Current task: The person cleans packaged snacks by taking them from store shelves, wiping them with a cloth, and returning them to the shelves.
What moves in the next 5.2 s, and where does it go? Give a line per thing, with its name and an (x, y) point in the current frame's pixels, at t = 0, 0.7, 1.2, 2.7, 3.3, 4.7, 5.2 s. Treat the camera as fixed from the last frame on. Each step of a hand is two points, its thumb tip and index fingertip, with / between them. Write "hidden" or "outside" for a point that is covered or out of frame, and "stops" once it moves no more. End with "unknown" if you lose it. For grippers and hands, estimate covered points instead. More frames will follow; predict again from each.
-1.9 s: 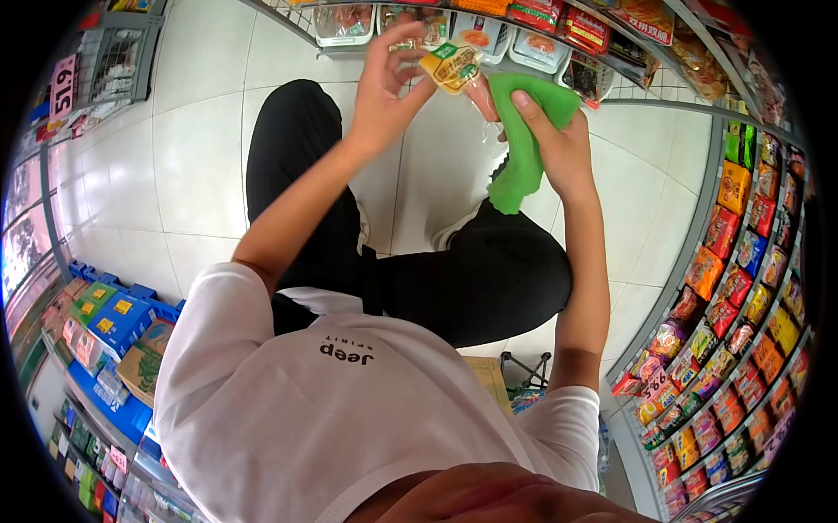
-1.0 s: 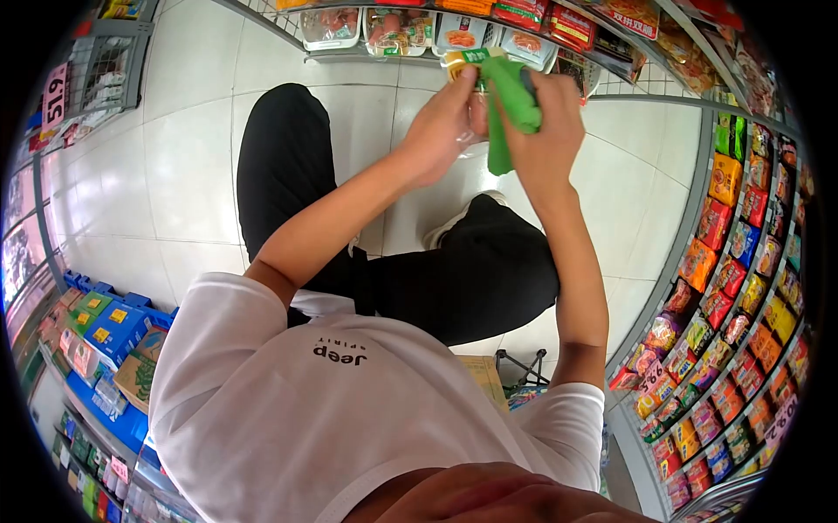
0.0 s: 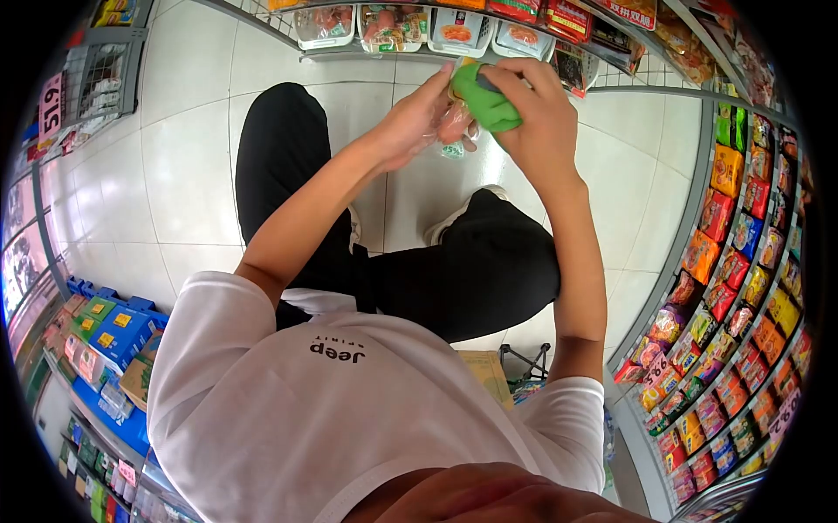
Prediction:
green cleaning cloth: (484, 99) (510, 110) (494, 102) (496, 88) (411, 60) (493, 70) (444, 76)
sausage packet with yellow-green label: (458, 110) (466, 126) (467, 92) (463, 92) (398, 81) (393, 65) (398, 66)
left hand: (446, 62)/(488, 95) (456, 84)/(489, 120) (442, 56)/(494, 67) (453, 70)/(472, 94) (407, 94)/(424, 77) (349, 41)/(416, 32) (379, 51)/(402, 78)
right hand: (488, 103)/(485, 74) (494, 98)/(509, 71) (489, 97)/(498, 72) (498, 76)/(511, 49) (427, 71)/(402, 26) (492, 28)/(500, 18) (431, 51)/(455, 26)

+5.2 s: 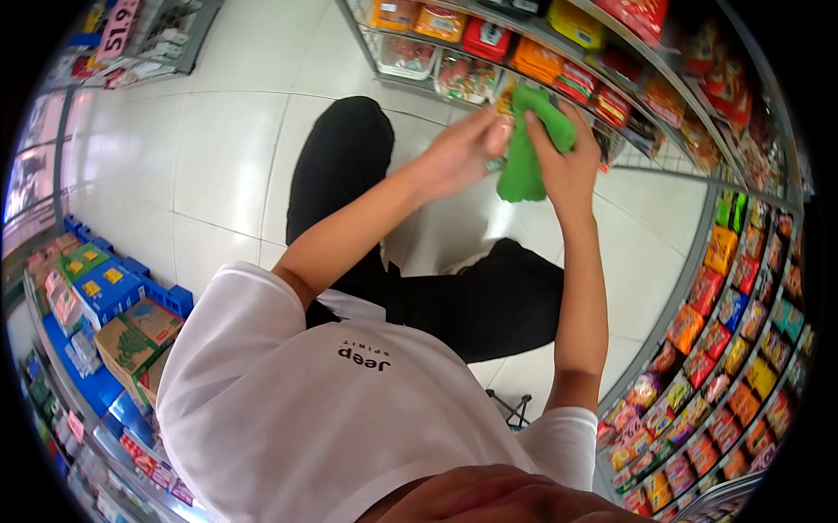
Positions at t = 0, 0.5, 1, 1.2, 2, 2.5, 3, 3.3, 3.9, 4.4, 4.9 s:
green cleaning cloth: (532, 139) (561, 133) (539, 127) (533, 124) (513, 143) (511, 150) (525, 146) (534, 145) (582, 138) (615, 184) (617, 181)
sausage packet with yellow-green label: (501, 120) (493, 108) (501, 129) (499, 133) (510, 91) (502, 91) (498, 89) (509, 102) (488, 132) (469, 79) (481, 79)
left hand: (490, 103)/(501, 131) (498, 99)/(502, 92) (509, 121)/(519, 122) (513, 124)/(524, 121) (471, 71)/(516, 72) (460, 70)/(501, 68) (494, 88)/(503, 74) (506, 106)/(515, 95) (493, 129)/(496, 124) (456, 85)/(472, 79) (479, 80)/(487, 56)
right hand: (529, 118)/(548, 103) (572, 106)/(582, 102) (534, 128)/(542, 99) (534, 126)/(536, 95) (507, 132)/(518, 106) (500, 140)/(511, 112) (524, 118)/(542, 102) (530, 114)/(548, 104) (595, 104)/(604, 102) (674, 144)/(668, 136) (669, 145)/(665, 139)

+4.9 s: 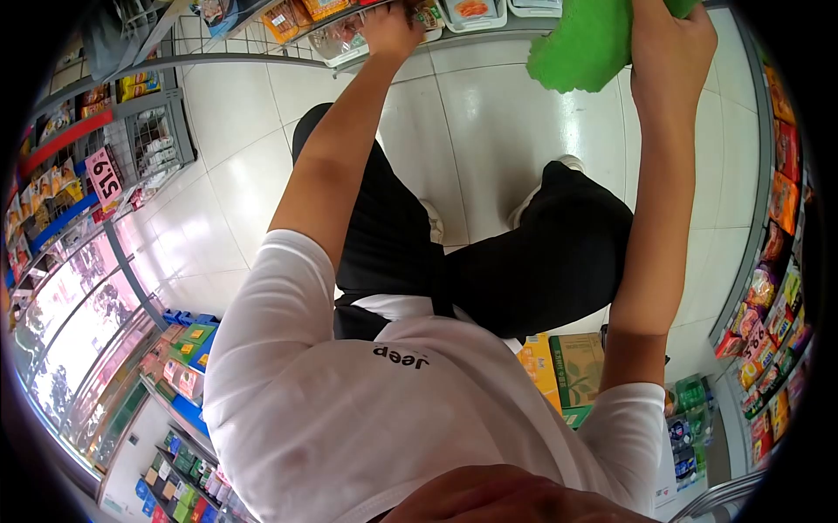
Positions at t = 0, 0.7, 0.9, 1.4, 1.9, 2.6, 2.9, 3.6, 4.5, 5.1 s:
green cleaning cloth: (587, 39) (573, 49) (574, 49) (572, 45) (559, 36) (583, 10) (583, 9) (581, 9) (486, 58) (465, 68)
sausage packet with yellow-red label: hidden hidden hidden hidden hidden hidden hidden hidden (379, 59) (402, 67)
left hand: (416, 17)/outside (412, 19)/(396, 2) (428, 25)/(420, 5) (419, 31)/(418, 11) (408, 48)/(388, 34) (397, 47)/(385, 53) (354, 37)/(344, 41) (344, 34)/(343, 33) (383, 113)/(369, 89) (381, 71)/(401, 40)
right hand: outside outside outside outside outside outside outside outside (450, 11)/(458, 15) (426, 27)/(434, 13)

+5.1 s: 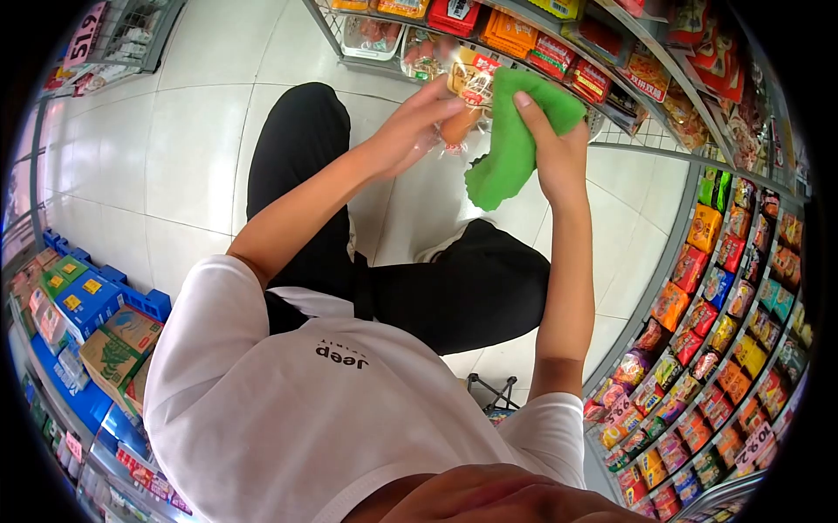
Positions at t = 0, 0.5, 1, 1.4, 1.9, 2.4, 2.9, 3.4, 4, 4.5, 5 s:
green cleaning cloth: (516, 133) (524, 109) (515, 113) (525, 115) (517, 122) (527, 120) (528, 126) (496, 114) (484, 127) (500, 123) (513, 109)
sausage packet with yellow-red label: (465, 102) (479, 100) (475, 125) (486, 121) (481, 110) (483, 87) (489, 84) (483, 64) (463, 53) (459, 38) (469, 51)
left hand: (457, 96)/(471, 82) (477, 89)/(493, 92) (491, 118)/(506, 117) (497, 110)/(511, 110) (479, 99)/(499, 84) (470, 78)/(491, 71) (475, 70)/(499, 65) (449, 38)/(505, 52) (403, 25)/(477, 22) (444, 27)/(488, 25) (463, 42)/(507, 37)
right hand: (517, 95)/(518, 85) (517, 96)/(539, 71) (506, 104)/(521, 71) (518, 102)/(537, 74) (511, 102)/(531, 76) (524, 96)/(544, 75) (520, 102)/(537, 81) (489, 105)/(509, 76) (471, 124)/(479, 95) (487, 113)/(504, 85) (506, 87)/(531, 68)

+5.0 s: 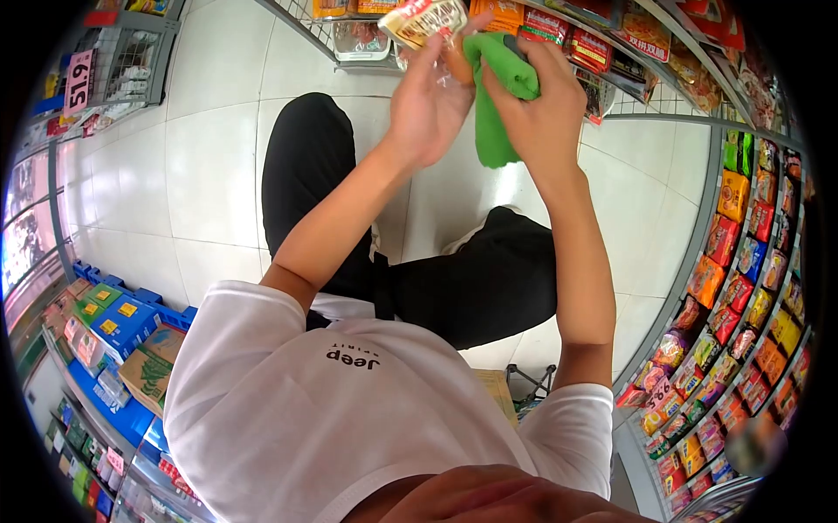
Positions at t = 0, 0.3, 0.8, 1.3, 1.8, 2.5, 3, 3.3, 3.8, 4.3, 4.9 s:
green cleaning cloth: (499, 92) (504, 93) (500, 98) (513, 95) (528, 91) (494, 89) (488, 90) (480, 98) (475, 112) (490, 101) (509, 91)
sausage packet with yellow-red label: (440, 39) (452, 50) (456, 50) (471, 79) (454, 85) (470, 109) (469, 116) (466, 114) (452, 53) (444, 48) (469, 93)
left hand: (429, 31)/(479, 16) (447, 51)/(480, 37) (449, 51)/(482, 45) (439, 48)/(499, 54) (460, 67)/(466, 71) (440, 61)/(492, 80) (444, 64)/(491, 77) (446, 58)/(489, 81) (408, 28)/(466, 28) (401, 24)/(464, 18) (448, 53)/(484, 90)
right hand: (487, 69)/(510, 45) (493, 72)/(517, 50) (487, 81)/(506, 54) (507, 57)/(530, 46) (537, 45)/(537, 42) (492, 91)/(489, 58) (481, 97)/(482, 62) (480, 107)/(474, 76) (465, 105)/(471, 75) (480, 84)/(493, 57) (502, 71)/(518, 43)

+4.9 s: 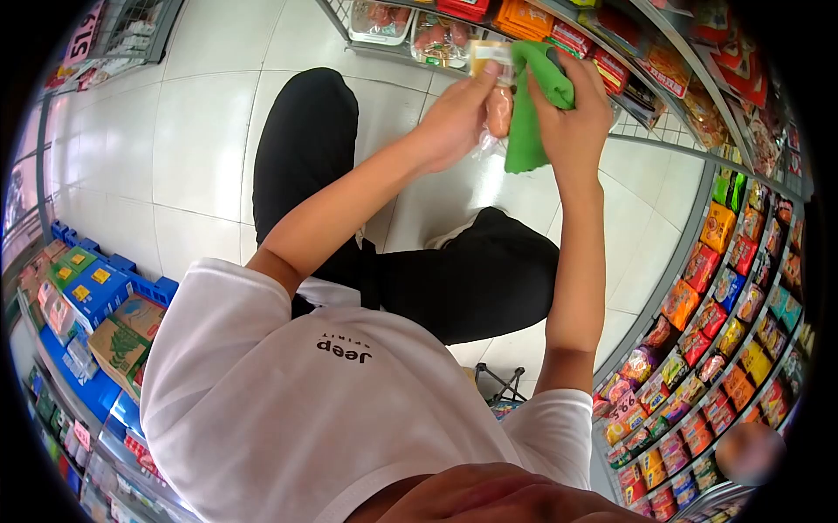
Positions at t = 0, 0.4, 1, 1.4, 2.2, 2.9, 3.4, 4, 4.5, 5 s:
green cleaning cloth: (534, 99) (507, 108) (487, 126) (509, 134) (513, 144) (610, 209) (596, 230) (588, 229) (580, 220) (593, 213)
sausage packet with yellow-red label: (495, 94) (486, 112) (459, 71) (395, 73) (381, 18) hidden hidden hidden hidden hidden
left hand: (481, 51)/(510, 94) (462, 54)/(514, 87) (424, 42)/(479, 57) (398, 63)/(396, 66) outside (437, 54)/(437, 40) (440, 66)/(466, 41) (446, 52)/(466, 39) (444, 57)/(460, 36) (401, 32)/(406, 19)
right hand: (532, 80)/(552, 56) (498, 101)/(505, 69) (475, 121)/(481, 88) (498, 121)/(502, 94) (501, 134)/(504, 104) (604, 208)/(628, 192) (590, 227)/(616, 210) (584, 225)/(606, 210) (579, 217)/(600, 201) (604, 204)/(619, 199)

